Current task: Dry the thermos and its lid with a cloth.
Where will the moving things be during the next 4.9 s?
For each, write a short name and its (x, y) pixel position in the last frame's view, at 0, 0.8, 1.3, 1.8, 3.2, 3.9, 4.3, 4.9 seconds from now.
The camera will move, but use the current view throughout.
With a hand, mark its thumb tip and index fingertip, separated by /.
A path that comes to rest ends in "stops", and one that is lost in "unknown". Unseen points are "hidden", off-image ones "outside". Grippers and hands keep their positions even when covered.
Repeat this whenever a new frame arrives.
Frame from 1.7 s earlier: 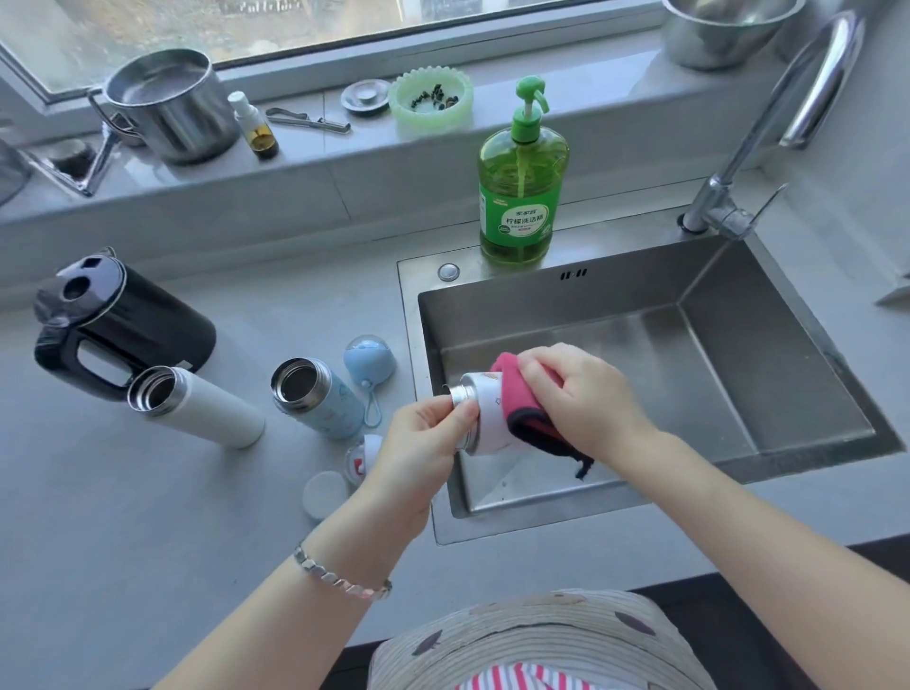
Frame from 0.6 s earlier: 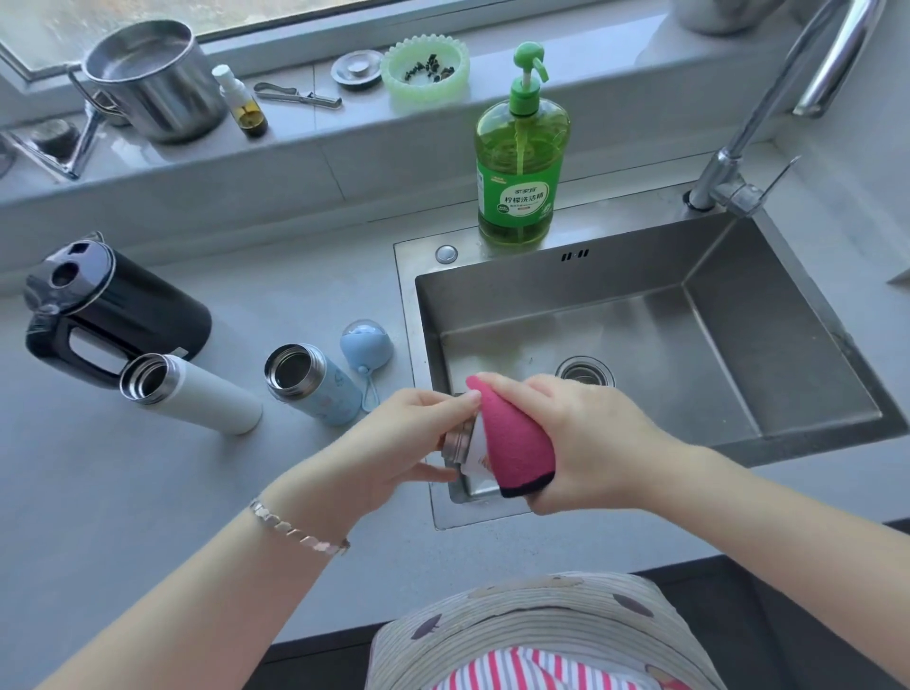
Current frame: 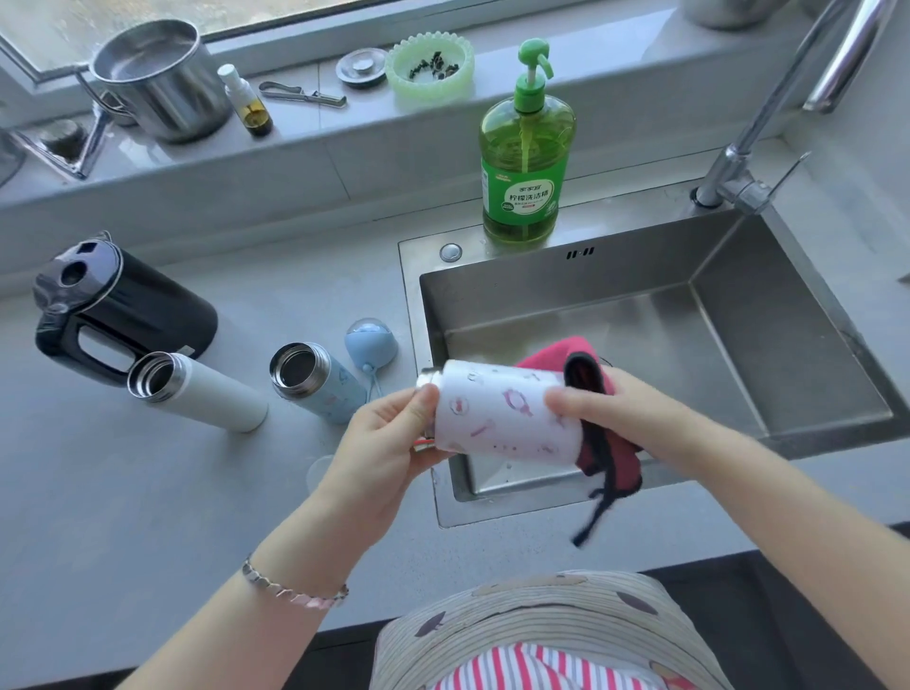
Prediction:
white patterned thermos: (509, 413) (540, 304) (536, 352) (514, 429) (500, 463) (388, 423) (183, 471) (213, 468)
pink cloth with black trim: (597, 420) (536, 374) (546, 408) (550, 390) (585, 447) (464, 467) (510, 479) (541, 489)
left hand: (438, 385)/(470, 397) (487, 331)/(519, 334) (482, 370)/(519, 372) (463, 392)/(487, 413) (518, 501)/(518, 409) (416, 439)/(370, 418) (211, 459)/(149, 472) (330, 438)/(248, 394)
right hand: (525, 405)/(517, 383) (559, 336)/(544, 315) (598, 345)/(540, 335) (514, 389)/(490, 368) (570, 388)/(500, 399) (437, 435)/(415, 428) (476, 430)/(472, 431) (508, 440)/(505, 441)

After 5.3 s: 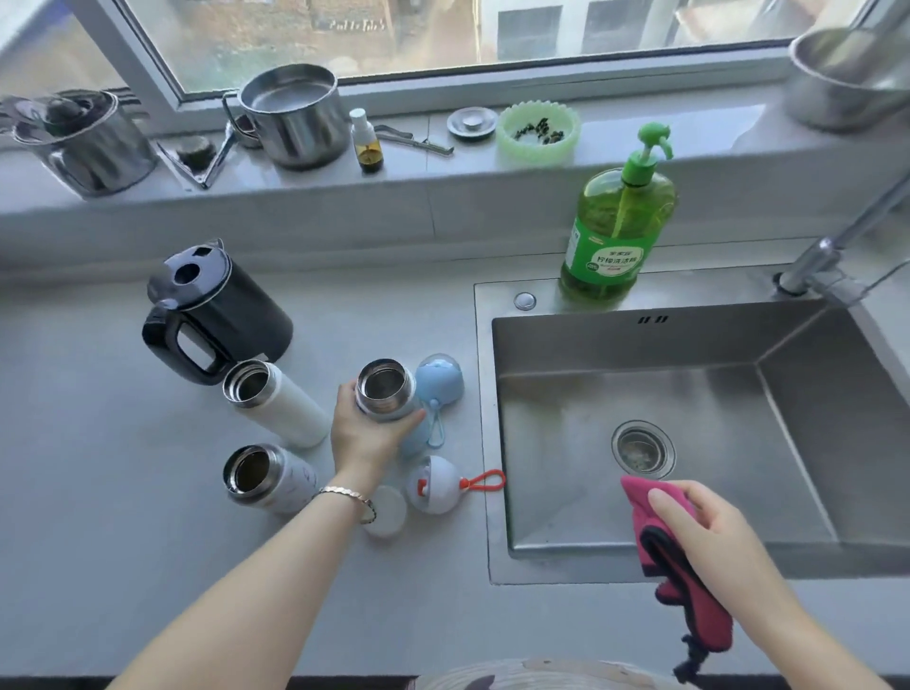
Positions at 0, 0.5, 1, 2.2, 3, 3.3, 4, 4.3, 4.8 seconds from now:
light blue thermos: (392, 403) (510, 379) (490, 427) (583, 475) (578, 486) (598, 472) (580, 471) (608, 471) (600, 457)
pink cloth with black trim: (677, 562) (718, 544) (727, 542) (617, 469) (581, 483) (569, 475) (609, 466) (648, 466) (569, 478)
left hand: (425, 409)/(378, 383) (533, 414)/(529, 360) (518, 465)/(505, 415) (565, 472)/(544, 416) (539, 453)/(551, 487) (528, 436)/(548, 463) (526, 422)/(537, 445) (566, 427)/(569, 453) (521, 437)/(544, 460)
right hand: (645, 496)/(632, 494) (687, 473)/(677, 473) (694, 475)/(686, 477) (585, 544)/(569, 421) (559, 485)/(558, 433) (530, 503)/(539, 435) (594, 490)/(595, 411) (636, 527)/(601, 444) (529, 530)/(536, 438)

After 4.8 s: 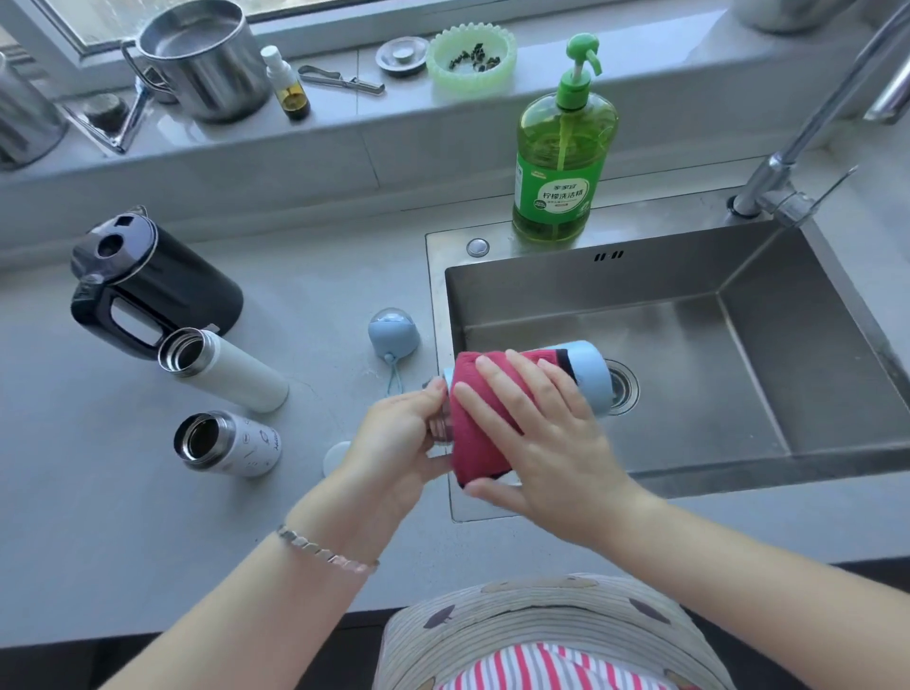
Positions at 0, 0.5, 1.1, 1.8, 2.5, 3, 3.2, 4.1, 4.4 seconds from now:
light blue thermos: (526, 390) (503, 405) (508, 407) (483, 390) (483, 392) (459, 350) (342, 355) (278, 310) (278, 310)
pink cloth with black trim: (495, 413) (520, 396) (481, 407) (541, 380) (561, 367) (509, 401) (520, 408) (505, 384) (534, 427)
left hand: (449, 379)/(470, 398) (445, 369)/(466, 388) (445, 379)/(473, 402) (421, 378)/(455, 388) (415, 387)/(450, 392) (414, 351)/(436, 377) (334, 344)/(317, 385) (392, 431)/(371, 372) (409, 440)/(387, 406)
right hand: (456, 465)/(463, 378) (519, 423)/(501, 342) (448, 440)/(460, 369) (559, 322)/(545, 312) (532, 342)/(542, 360) (494, 384)/(492, 374) (507, 405)/(495, 393) (496, 395)/(479, 371) (523, 429)/(509, 402)

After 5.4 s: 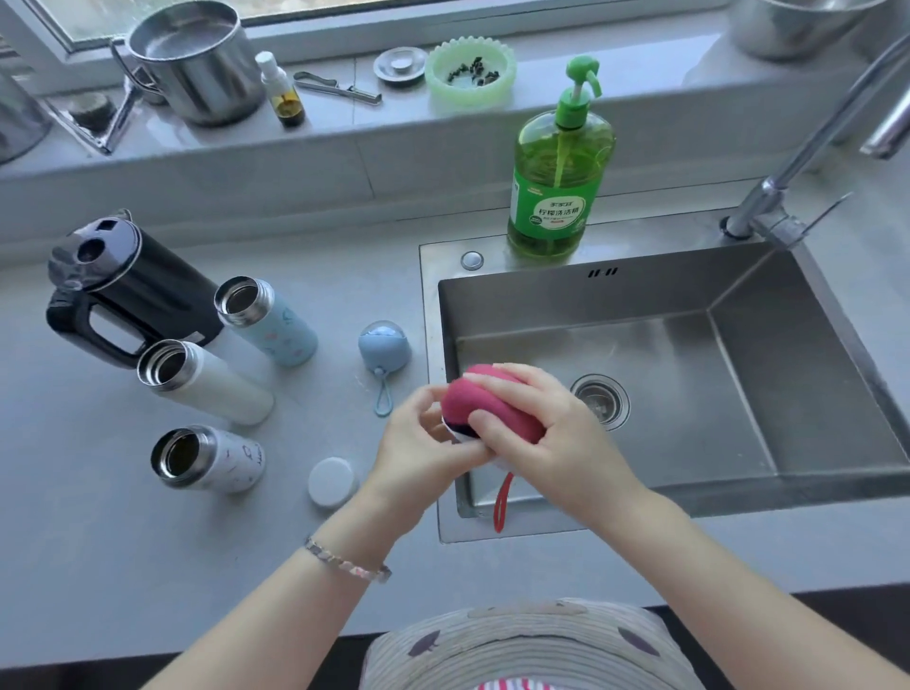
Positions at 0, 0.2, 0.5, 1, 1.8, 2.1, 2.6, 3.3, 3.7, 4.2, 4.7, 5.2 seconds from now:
pink cloth with black trim: (491, 404) (533, 411) (526, 408) (537, 423) (546, 450) (564, 463) (544, 428) (523, 406) (508, 425) (507, 449) (532, 439) (521, 439)
white domed lid with red loop: (469, 431) (487, 419) (488, 418) (517, 448) (519, 478) (520, 469) (474, 439) (379, 465) (295, 423) (294, 438) stops
flat round white lid: (333, 482) (333, 482) (333, 482) (333, 482) (333, 482) (333, 482) (333, 482) (333, 482) (333, 482) (332, 482) (405, 450) (486, 433)
left hand: (498, 448)/(483, 398) (487, 396)/(500, 409) (490, 391)/(502, 385) (519, 484)/(512, 383) (519, 516)/(509, 391) (515, 516)/(509, 394) (496, 492)/(467, 400) (392, 505)/(382, 425) (309, 438)/(287, 400) (354, 500)/(313, 478) (429, 475)/(399, 424) (511, 467)/(467, 377)
right hand: (472, 417)/(450, 384) (513, 420)/(493, 368) (500, 439)/(484, 364) (496, 419)/(497, 372) (500, 439)/(511, 405) (519, 404)/(512, 406) (555, 375)/(506, 385) (503, 372)/(523, 367) (488, 395)/(500, 383) (487, 423)/(495, 409) (530, 411)/(510, 397) (488, 385)/(467, 407)

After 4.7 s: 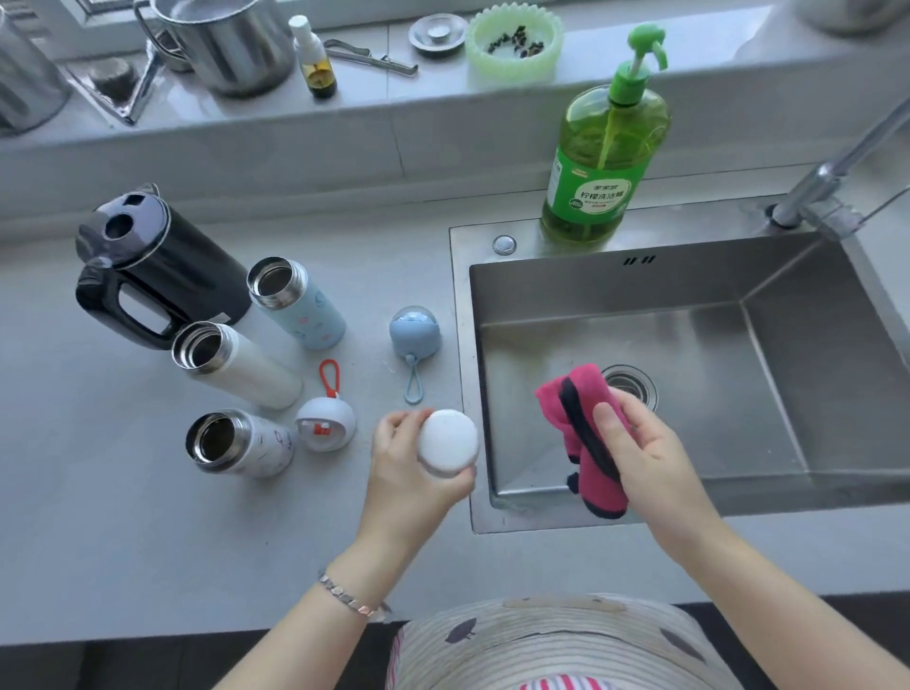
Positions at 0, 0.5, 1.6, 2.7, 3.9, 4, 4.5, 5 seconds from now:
pink cloth with black trim: (589, 435) (578, 436) (592, 441) (590, 453) (595, 382) (617, 403) (589, 394) (621, 427)
flat round white lid: (446, 441) (540, 427) (563, 450) (310, 500) stops
blue domed lid with loop: (414, 333) (414, 333) (414, 333) (414, 333) (549, 390) (566, 398) (532, 386) (564, 388)
left hand: (470, 466)/(439, 413) (572, 465)/(526, 369) (584, 487)/(557, 371) (417, 456)/(403, 410) (582, 437)/(555, 358) (599, 442)/(578, 362) (592, 451)/(539, 356) (601, 463)/(554, 358)
right hand: (587, 406)/(564, 391) (544, 378)/(519, 400) (546, 388)/(545, 381) (575, 452)/(560, 427) (574, 318)/(527, 352) (590, 325)/(537, 366) (567, 389)/(555, 337) (581, 418)/(573, 348)

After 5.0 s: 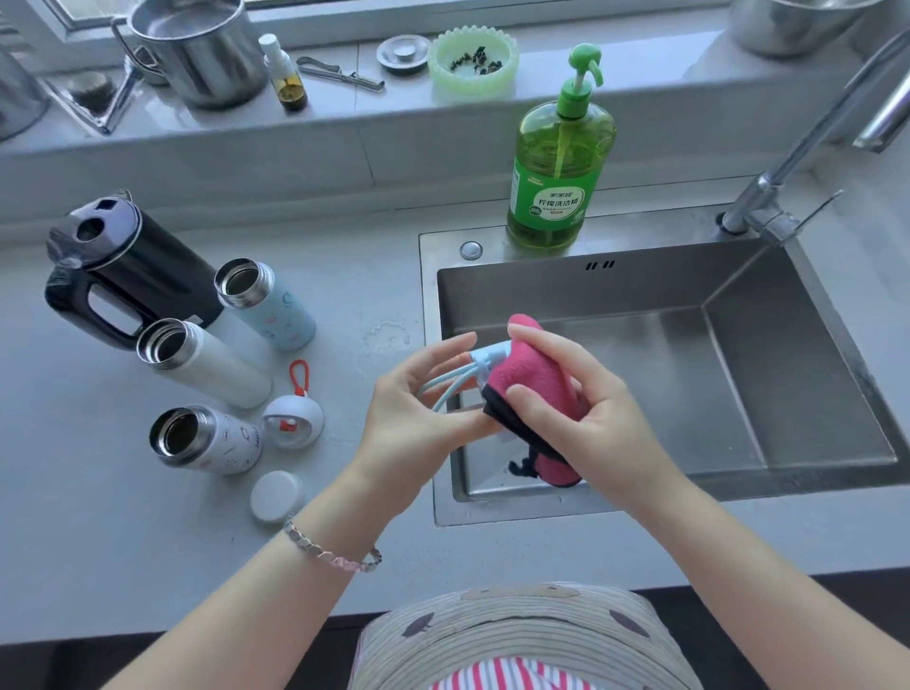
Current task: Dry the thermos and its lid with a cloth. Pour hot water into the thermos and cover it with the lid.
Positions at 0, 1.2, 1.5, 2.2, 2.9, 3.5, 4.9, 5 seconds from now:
pink cloth with black trim: (537, 398) (412, 459) (300, 497) (325, 486) (437, 406) (720, 17) outside hidden
blue domed lid with loop: (498, 370) (425, 450) (324, 497) (211, 504) (204, 502) stops
left hand: (527, 436)/(489, 343) (445, 500)/(408, 408) (334, 536)/(306, 468) (223, 532)/(171, 488) (348, 421)/(353, 411) (500, 200)/(502, 208) (82, 252)/(98, 258) (18, 315)/(32, 320)
right hand: (500, 390)/(496, 328) (440, 384)/(429, 403) (344, 435)/(340, 445) (376, 478)/(390, 424) (478, 401)/(465, 381) (693, 60)/(691, 31) (229, 202)/(212, 215) (146, 221)/(128, 228)

